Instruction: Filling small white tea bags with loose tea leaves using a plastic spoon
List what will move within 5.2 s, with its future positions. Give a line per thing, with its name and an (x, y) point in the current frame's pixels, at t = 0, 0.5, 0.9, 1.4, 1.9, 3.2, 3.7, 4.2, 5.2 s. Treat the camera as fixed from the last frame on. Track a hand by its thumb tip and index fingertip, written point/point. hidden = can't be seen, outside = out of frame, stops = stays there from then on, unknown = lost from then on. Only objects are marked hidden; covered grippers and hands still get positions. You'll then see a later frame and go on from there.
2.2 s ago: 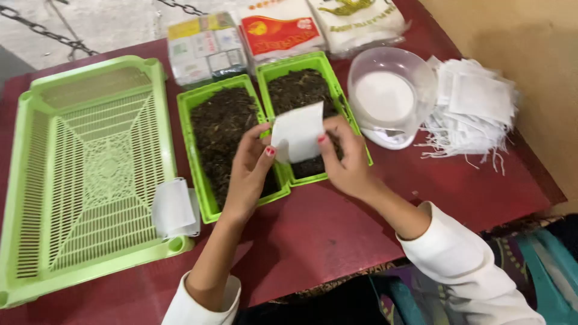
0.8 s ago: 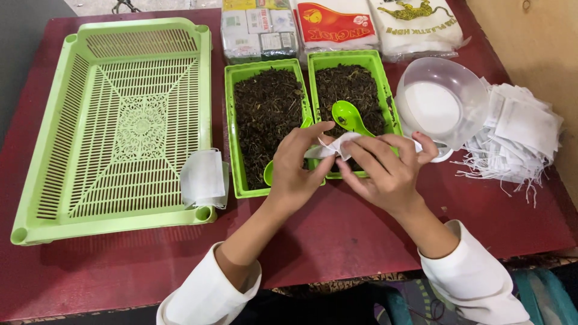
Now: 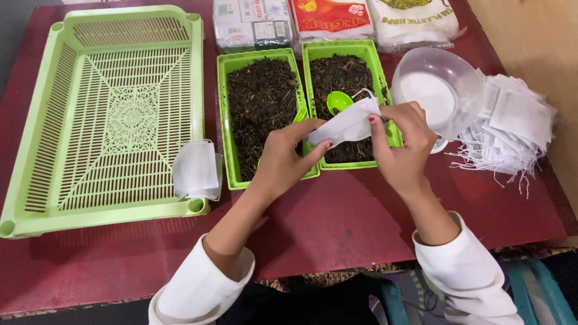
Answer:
white drawstring tea bag: (345, 125) (343, 132) (303, 132) (273, 117) (232, 94) (228, 123) (228, 123) (233, 127) (241, 132)
green plastic spoon: (298, 118) (298, 118) (298, 118) (298, 118) (280, 149) (263, 125) (279, 143) (270, 147) (268, 155)
left hand: (327, 144)/(329, 124) (335, 159)/(334, 122) (326, 160)/(323, 111) (291, 135)/(297, 112) (257, 106)/(250, 75) (249, 135)/(233, 100) (248, 135)/(234, 101) (249, 137)/(237, 104) (252, 144)/(245, 113)
right hand: (374, 113)/(374, 115) (370, 124)/(372, 123) (320, 140)/(328, 139) (316, 111)/(302, 97) (296, 125)/(293, 112) (274, 134)/(261, 132) (292, 159)/(281, 151) (276, 163)/(271, 156) (273, 160)/(270, 158)

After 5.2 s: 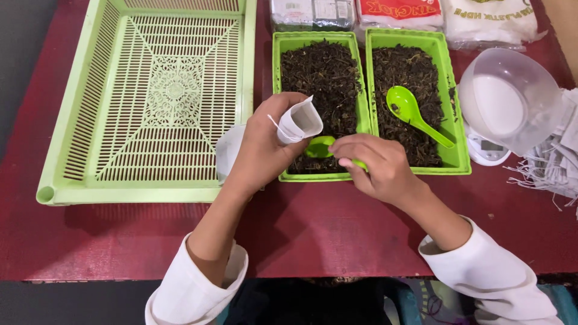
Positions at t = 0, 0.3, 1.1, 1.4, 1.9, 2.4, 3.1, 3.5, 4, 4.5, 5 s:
white drawstring tea bag: (300, 122) (299, 121) (275, 108) (267, 103) (270, 107) (271, 106) (273, 108) (274, 108) (275, 108) (280, 110) (281, 111)
green plastic spoon: (331, 151) (333, 114) (340, 88) (343, 96) (349, 85) (346, 94) (354, 99) (339, 105) (354, 92) (358, 94) (361, 100)
left hand: (309, 136)/(309, 102) (310, 136)/(308, 101) (289, 119)/(276, 86) (281, 112)/(269, 83) (286, 114)/(273, 86) (286, 116)/(276, 89) (289, 115)/(277, 89) (289, 116)/(278, 90) (291, 118)/(279, 90) (294, 122)/(286, 92) (295, 124)/(287, 95)
right hand: (338, 158)/(330, 155) (335, 119)/(331, 117) (344, 112)/(339, 99) (347, 136)/(344, 113) (365, 90)/(353, 91) (388, 106)/(362, 103) (378, 141)/(359, 121) (356, 110)/(348, 113) (393, 92)/(372, 96) (407, 90)/(380, 94) (406, 86)/(381, 94)

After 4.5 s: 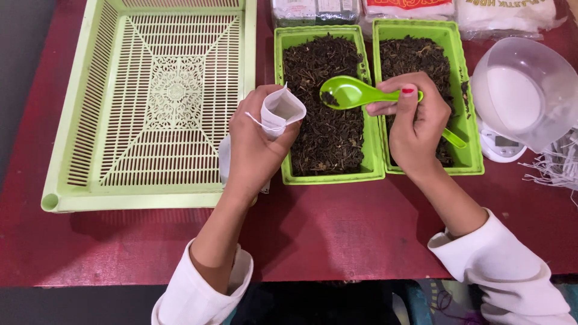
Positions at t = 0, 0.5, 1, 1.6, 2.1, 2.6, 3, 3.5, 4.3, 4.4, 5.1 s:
white drawstring tea bag: (282, 111) (283, 111) (287, 116) (307, 146) (309, 146) (309, 142) (321, 143) (314, 139) (261, 107) (274, 121) (281, 116)
green plastic spoon: (363, 94) (366, 99) (369, 110) (375, 113) (372, 115) (375, 103) (411, 115) (370, 143) (378, 85) (371, 88) (347, 109)
left hand: (297, 122)/(287, 93) (298, 125)/(288, 95) (305, 128)/(299, 96) (306, 158)/(328, 126) (312, 152)/(331, 124) (319, 149)/(332, 122) (341, 157)/(336, 124) (340, 151)/(334, 118) (298, 113)/(284, 84) (301, 113)/(282, 85) (298, 114)/(286, 93)
right hand: (415, 88)/(386, 92) (414, 82)/(387, 91) (446, 88)/(405, 99) (461, 86)/(411, 102) (453, 87)/(406, 103) (458, 100)/(412, 100) (492, 166)/(449, 120) (399, 220)/(394, 181) (405, 110)/(392, 98) (398, 103)/(384, 93) (355, 117)/(348, 117)

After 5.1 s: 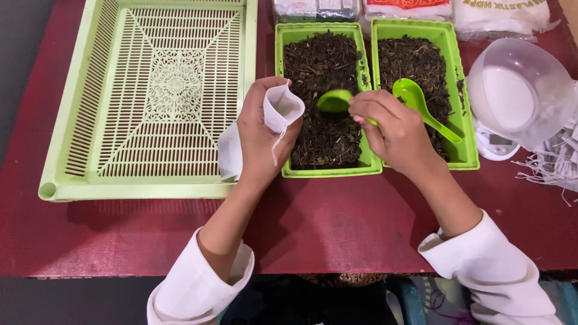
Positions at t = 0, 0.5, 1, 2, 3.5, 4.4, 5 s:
white drawstring tea bag: (283, 108) (281, 109) (283, 110) (285, 111) (260, 104) stops
green plastic spoon: (347, 104) (356, 118) (338, 135) (341, 125) (356, 64) (314, 44) (331, 122)
left hand: (299, 107)/(288, 85) (297, 107)/(287, 87) (300, 109)/(290, 87) (300, 112)/(293, 89) (284, 103)/(266, 83) (281, 115)/(256, 88) (276, 107)/(262, 86)
right hand: (355, 111)/(348, 112) (368, 135)/(360, 128) (340, 131)/(341, 138) (362, 109)/(351, 119) (379, 72)/(362, 65) (324, 49)/(318, 48) (335, 165)/(333, 148)

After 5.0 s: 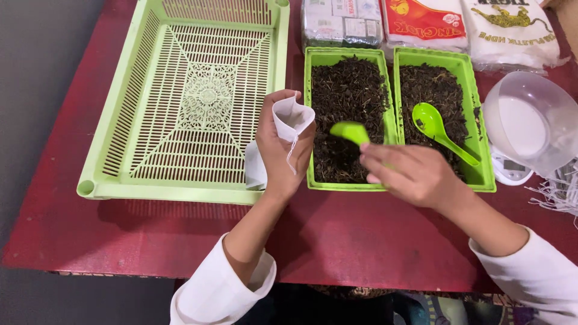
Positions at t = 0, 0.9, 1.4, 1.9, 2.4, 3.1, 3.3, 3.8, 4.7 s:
white drawstring tea bag: (293, 118) (291, 117) (293, 118) (307, 119) (318, 128) (314, 134) (323, 144) (334, 150) (321, 142)
green plastic spoon: (359, 138) (340, 58) (366, 89) (386, 100) (417, 104) (364, 155) stops
green plastic spoon: (439, 133) (439, 133) (439, 133) (439, 133) (439, 133) (439, 133) (439, 133) (569, 101) outside
left hand: (309, 122)/(299, 102) (311, 121)/(293, 100) (317, 119)/(296, 102) (320, 121)/(311, 102) (339, 129)/(327, 106) (341, 131)/(324, 115) (345, 141)/(336, 122) (366, 150)/(348, 122) (353, 136)/(334, 112)
right hand: (363, 178)/(362, 162) (353, 46)/(347, 53) (391, 66)/(383, 78) (433, 84)/(408, 95) (444, 133)/(421, 118) (452, 142)/(483, 122) (445, 159)/(472, 141) (477, 114)/(465, 114) (478, 114)/(464, 113)

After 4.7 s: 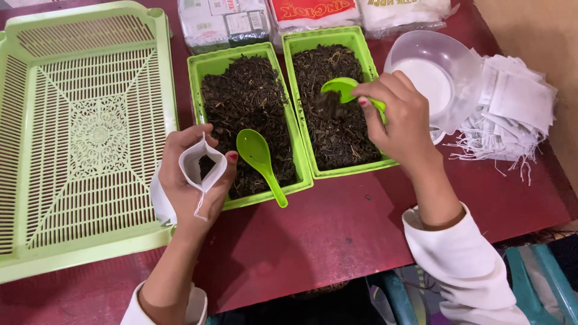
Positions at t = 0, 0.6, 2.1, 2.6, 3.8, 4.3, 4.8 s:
green plastic spoon: (352, 92) (366, 76) (363, 104) (362, 89) (371, 72) (365, 74) (387, 69)
right hand: (362, 93)/(352, 94) (367, 82)/(366, 82) (363, 94)/(371, 103) (362, 87)/(366, 92) (389, 65)/(385, 73) (374, 69)/(373, 79) (415, 58)/(405, 67)

